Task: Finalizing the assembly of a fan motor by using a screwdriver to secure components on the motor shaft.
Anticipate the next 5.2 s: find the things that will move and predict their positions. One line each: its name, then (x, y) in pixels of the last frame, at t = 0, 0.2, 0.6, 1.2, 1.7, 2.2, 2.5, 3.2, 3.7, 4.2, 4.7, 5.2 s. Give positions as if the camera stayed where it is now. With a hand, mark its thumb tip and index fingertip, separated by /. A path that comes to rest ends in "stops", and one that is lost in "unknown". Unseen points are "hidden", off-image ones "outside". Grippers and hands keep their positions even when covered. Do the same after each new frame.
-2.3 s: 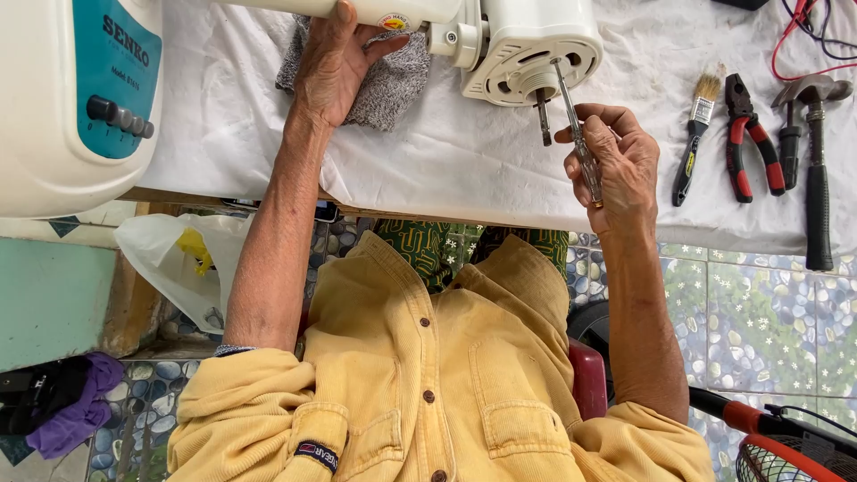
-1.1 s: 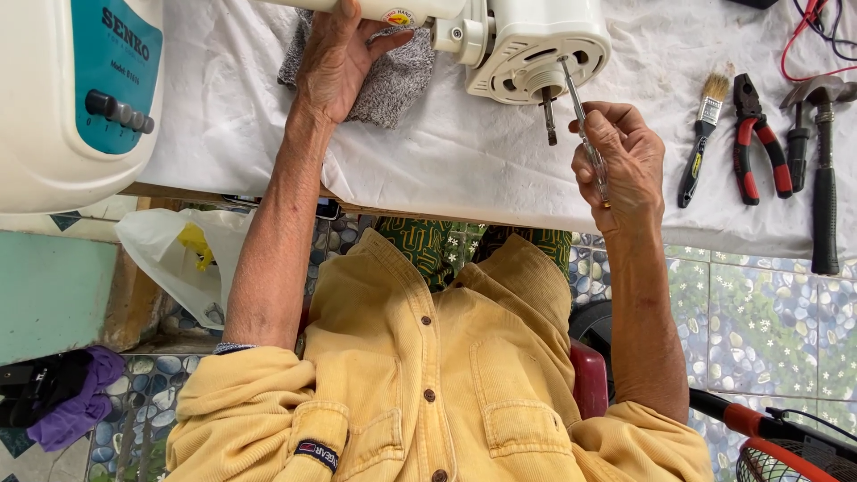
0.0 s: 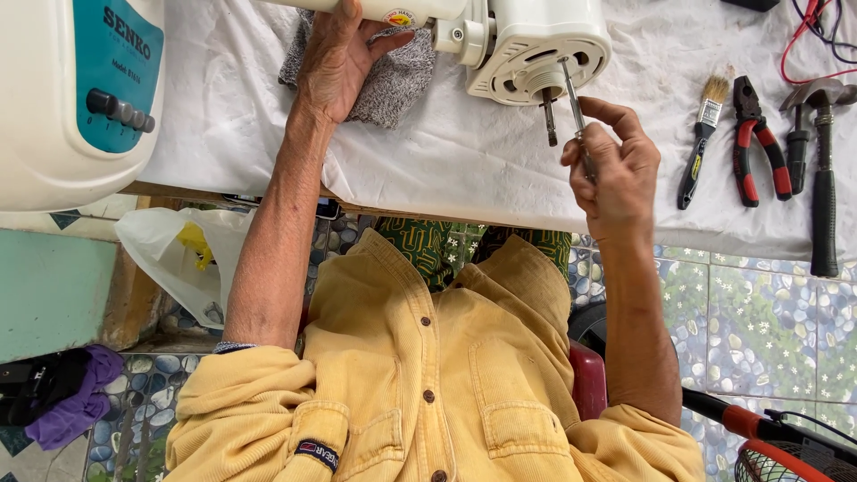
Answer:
right hand: (590, 126)/(581, 107) (592, 121)/(586, 110) (579, 121)/(582, 113) (578, 132)/(581, 100) (563, 129)/(593, 112) (586, 125)/(585, 114) (569, 138)/(577, 109) (576, 130)/(589, 112) (578, 128)/(581, 120) (571, 129)/(584, 112) stops

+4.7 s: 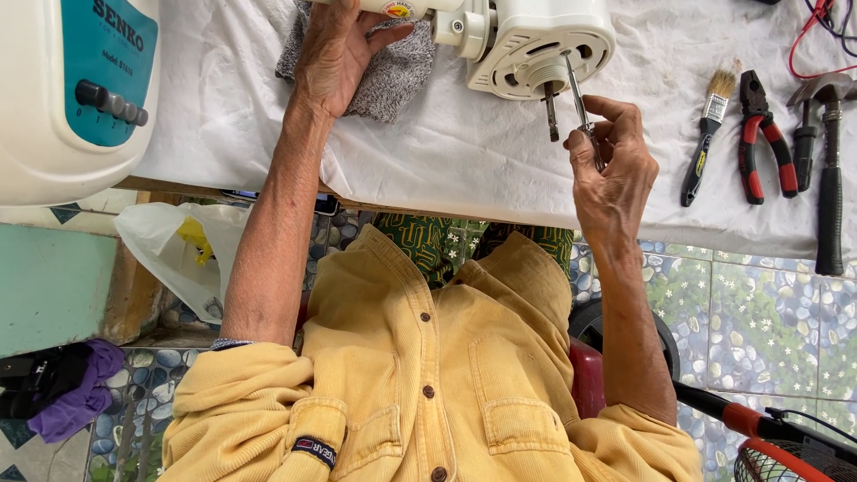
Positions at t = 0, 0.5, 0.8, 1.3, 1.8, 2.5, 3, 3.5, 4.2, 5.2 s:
right hand: (575, 134)/(588, 106) (573, 128)/(584, 110) (578, 122)/(583, 114) (584, 128)/(585, 118) (580, 131)/(589, 108) (597, 126)/(590, 103) (598, 119)/(592, 98) (583, 120)/(588, 98) stops

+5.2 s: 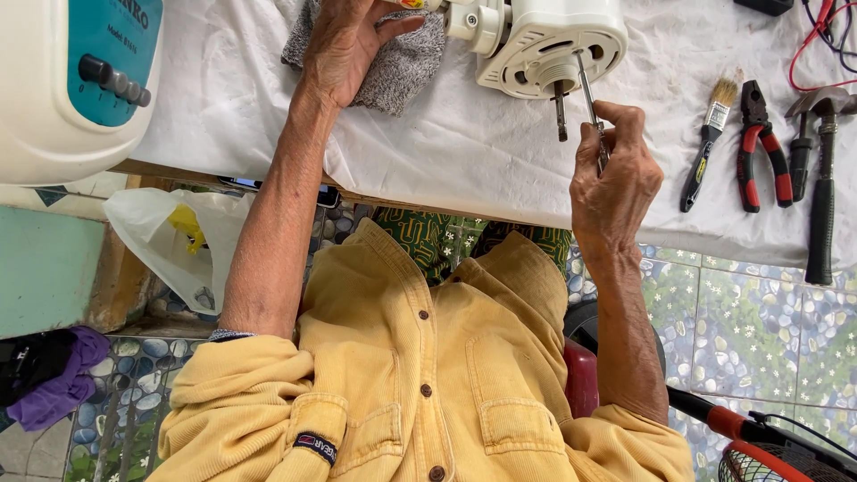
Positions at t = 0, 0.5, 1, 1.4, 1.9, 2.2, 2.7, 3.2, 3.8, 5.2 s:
clear-handled tester screwdriver: (595, 122) (590, 119) (589, 123) (587, 118) (586, 117) (586, 116) (576, 127) (631, 125) hidden (625, 137)
right hand: (590, 126)/(599, 115) (595, 118)/(598, 115) (581, 126)/(594, 111) (585, 123)/(590, 111) (586, 124)/(590, 111) (585, 121)/(590, 112) (576, 131)/(585, 120) (626, 127)/(636, 114) (607, 74)/(617, 81) (534, 68)/(539, 72)

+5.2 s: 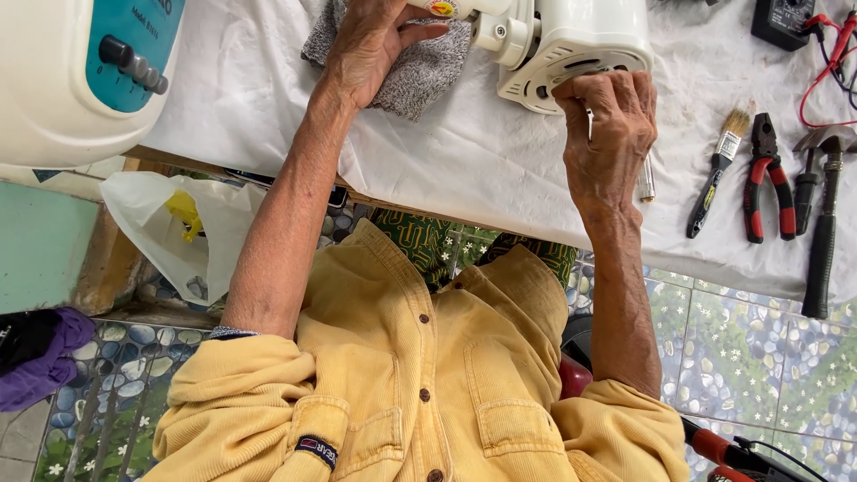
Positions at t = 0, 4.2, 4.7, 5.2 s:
right hand: (560, 87)/(565, 91) (563, 72)/(569, 84) (563, 64)/(575, 73) (566, 65)/(582, 75)

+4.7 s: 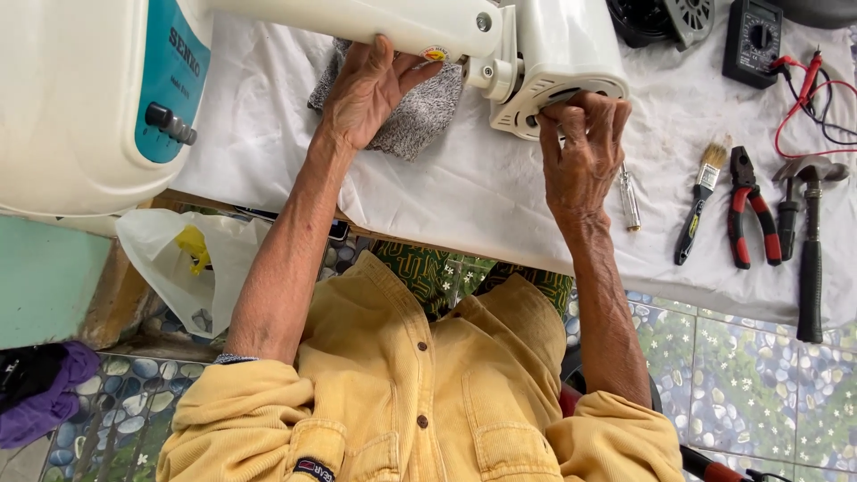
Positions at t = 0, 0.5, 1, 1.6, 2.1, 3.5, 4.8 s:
left hand: (380, 42)/(395, 2) (385, 42)/(401, 7) (388, 40)/(408, 13) (389, 39)/(403, 25) (390, 39)/(402, 14) (393, 44)/(406, 22) (391, 46)/(411, 39)

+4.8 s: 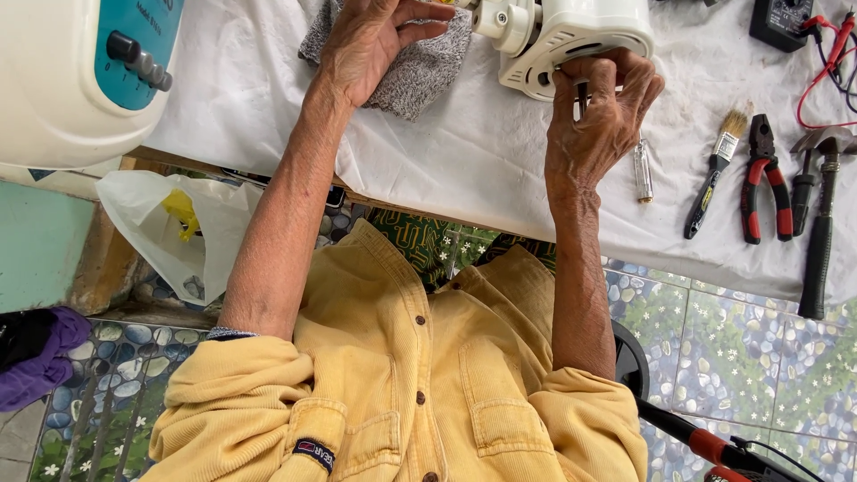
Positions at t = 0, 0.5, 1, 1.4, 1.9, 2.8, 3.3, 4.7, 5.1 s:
left hand: outside (433, 17)/(446, 25) (536, 96)/(508, 23) (545, 63)/(534, 0) (562, 68)/(537, 0) (549, 70)/(531, 2) (542, 64)/(532, 2) (557, 66)/(532, 2) (563, 67)/(529, 1)
right hand: (560, 69)/(575, 76) (556, 73)/(573, 78) (564, 71)/(590, 71) (569, 64)/(595, 70) (572, 69)/(595, 76) (574, 71)/(587, 75) (567, 68)/(589, 75) (576, 72)/(587, 80) (572, 72)/(583, 79)

